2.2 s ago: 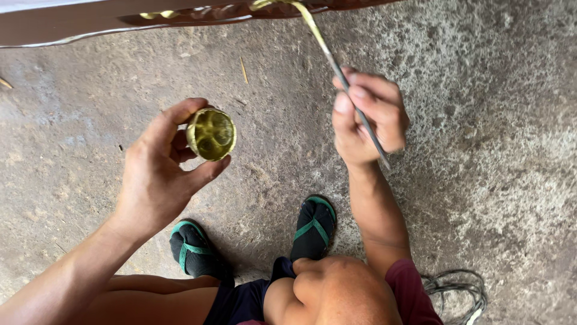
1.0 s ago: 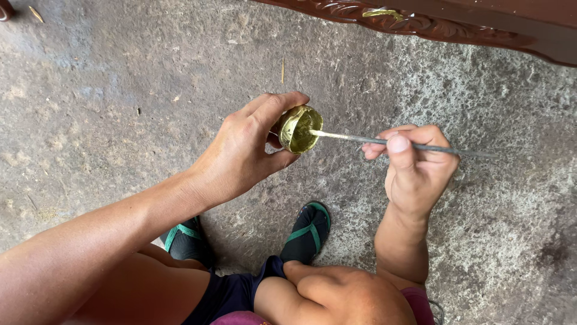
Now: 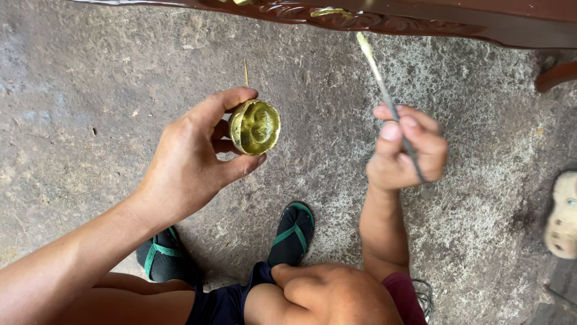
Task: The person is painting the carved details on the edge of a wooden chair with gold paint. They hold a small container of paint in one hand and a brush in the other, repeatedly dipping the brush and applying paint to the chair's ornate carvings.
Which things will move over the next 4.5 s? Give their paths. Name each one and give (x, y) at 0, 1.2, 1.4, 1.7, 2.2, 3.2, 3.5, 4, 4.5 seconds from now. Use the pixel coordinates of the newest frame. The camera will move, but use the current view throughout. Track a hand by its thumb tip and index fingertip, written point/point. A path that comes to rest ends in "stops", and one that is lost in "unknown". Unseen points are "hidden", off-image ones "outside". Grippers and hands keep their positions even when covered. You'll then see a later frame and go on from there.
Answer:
small plastic cup of gold paint: (254, 127) (249, 125) (248, 129) (254, 130) (244, 131) stops
thin gray-handled paintbrush: (393, 110) (362, 99) (373, 116) (384, 112) (380, 97) (378, 98) stops
left hand: (260, 156)/(253, 94) (255, 156)/(246, 95) (255, 158)/(247, 98) (256, 159)/(248, 99) (247, 157)/(239, 101) (246, 158)/(236, 101) stops
right hand: (394, 126)/(405, 122) (357, 114)/(369, 112) (368, 122)/(382, 119) (375, 110)/(390, 108) (374, 87)/(376, 89) (369, 84)/(376, 86) (370, 87)/(379, 89) (369, 88)/(381, 91) (365, 87)/(376, 90)

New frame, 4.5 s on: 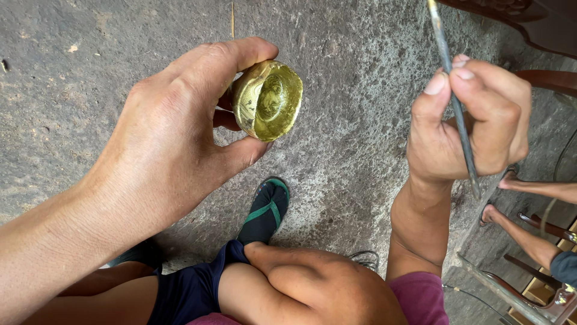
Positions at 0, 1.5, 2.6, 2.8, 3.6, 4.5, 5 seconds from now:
small plastic cup of gold paint: (268, 100) (270, 99) (266, 102) (268, 102) (271, 100) (278, 112) (277, 108)
thin gray-handled paintbrush: (453, 90) (468, 98) (402, 84) (405, 87) (414, 107) (379, 180) (389, 127)
left hand: (263, 139)/(269, 49) (265, 138)/(271, 48) (263, 143)/(270, 57) (264, 142)/(271, 57) (267, 141)/(275, 53) (263, 143)/(292, 69) (268, 142)/(290, 65)
right hand: (440, 68)/(456, 76) (456, 76)/(471, 85) (392, 86)/(403, 89) (395, 87)/(406, 90) (403, 120)/(420, 121) (343, 150)/(363, 154) (397, 116)/(392, 130)

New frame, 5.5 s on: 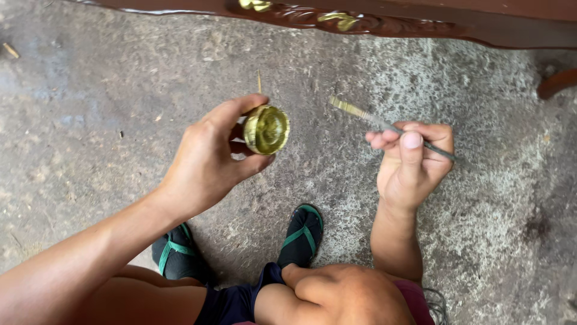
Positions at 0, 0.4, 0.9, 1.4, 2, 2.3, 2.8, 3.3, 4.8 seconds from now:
small plastic cup of gold paint: (266, 130) (257, 127) (255, 126) stops
thin gray-handled paintbrush: (394, 129) (392, 106) (399, 102) (397, 104) (399, 99) (393, 114) (386, 105) (389, 117) (382, 113)
left hand: (271, 156)/(265, 98) (264, 153)/(255, 94) (263, 153)/(253, 97) stops
right hand: (409, 132)/(410, 130) (387, 113)/(402, 113) (393, 110)/(407, 109) (391, 109)/(405, 106) (399, 110)/(409, 108) (394, 127)/(402, 125) (379, 113)/(393, 115) (385, 117)/(398, 119) (381, 117)/(390, 118)

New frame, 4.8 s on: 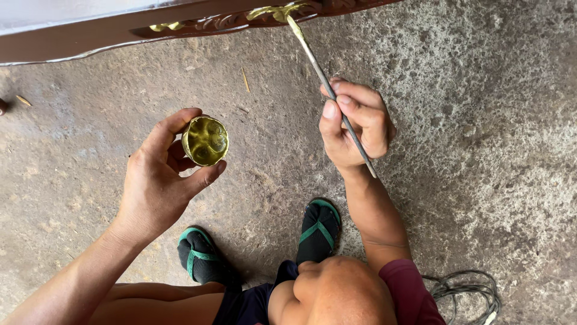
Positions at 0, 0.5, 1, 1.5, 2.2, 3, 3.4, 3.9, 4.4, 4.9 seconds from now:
small plastic cup of gold paint: (205, 141) (212, 135) (223, 144) (219, 144) (218, 129) (217, 128) (213, 127) (258, 112) (295, 83) (300, 92)
thin gray-handled paintbrush: (333, 96) (327, 148) (292, 180) (315, 151) (357, 109) (339, 89) (344, 90) (408, 156) (354, 152) (318, 144)
left hand: (220, 165)/(197, 113) (224, 161)/(202, 109) (230, 167)/(214, 116) (227, 168)/(211, 116) (230, 159)/(206, 102) (232, 152)/(210, 104) (229, 153)/(205, 103) (268, 139)/(256, 88) (301, 108)/(293, 59) (301, 113)/(301, 65)
right hand: (331, 101)/(345, 100) (324, 153)/(336, 143) (269, 166)/(277, 161) (299, 149)/(311, 144) (356, 121)/(366, 118) (334, 97)/(350, 96) (340, 97)/(355, 96) (397, 158)/(409, 148) (339, 134)/(348, 135) (309, 128)/(319, 127)

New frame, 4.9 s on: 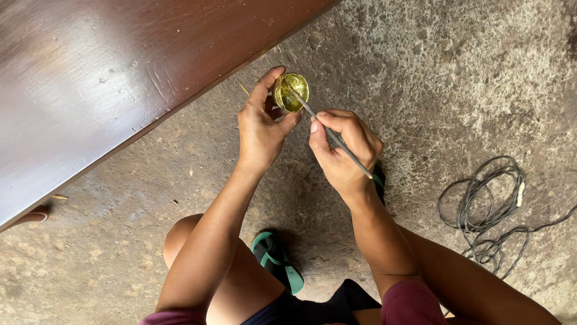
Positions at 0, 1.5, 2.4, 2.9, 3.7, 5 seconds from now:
small plastic cup of gold paint: (290, 92) (266, 88) (263, 91) (261, 94) (259, 95) (278, 98)
thin gray-handled paintbrush: (329, 132) (340, 105) (319, 93) (318, 93) (318, 99) (318, 142)
left hand: (299, 110)/(279, 68) (287, 101)/(257, 75) (283, 104)/(253, 77) (281, 107)/(251, 79) (279, 109)/(250, 81) (288, 114)/(271, 74)
right hand: (315, 122)/(324, 117) (339, 106)/(345, 103) (317, 99)/(324, 96) (313, 100)/(321, 97) (311, 104)/(318, 101) (305, 135)/(314, 127)

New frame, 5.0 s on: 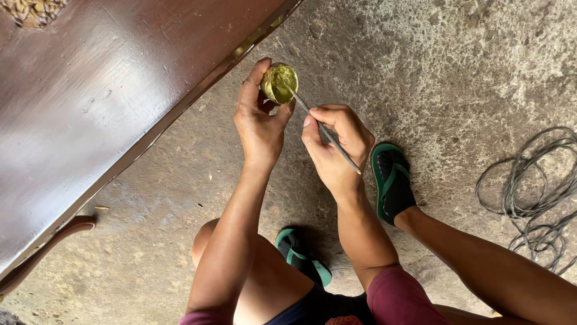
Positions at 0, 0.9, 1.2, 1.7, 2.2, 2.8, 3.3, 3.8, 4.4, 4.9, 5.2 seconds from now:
small plastic cup of gold paint: (279, 83) (270, 80) (267, 81) (265, 81) stops
thin gray-handled paintbrush: (322, 127) (355, 117) (334, 85) (326, 69) (320, 68) (314, 77) (310, 75) (309, 79) (308, 77) (304, 85) (303, 86)
left hand: (293, 98)/(267, 60) (288, 96)/(255, 60) (286, 97)/(253, 62) (285, 97)/(252, 63) (283, 99)/(250, 66) stops
right hand: (308, 121)/(316, 112) (356, 112)/(357, 109) (336, 91)/(339, 85) (329, 75)/(335, 69) (318, 80)/(322, 73) (309, 86)/(315, 82) (307, 88)/(314, 82) (304, 91)/(312, 86) (304, 92)/(312, 85) (300, 96)/(311, 90) (299, 98)/(310, 91)

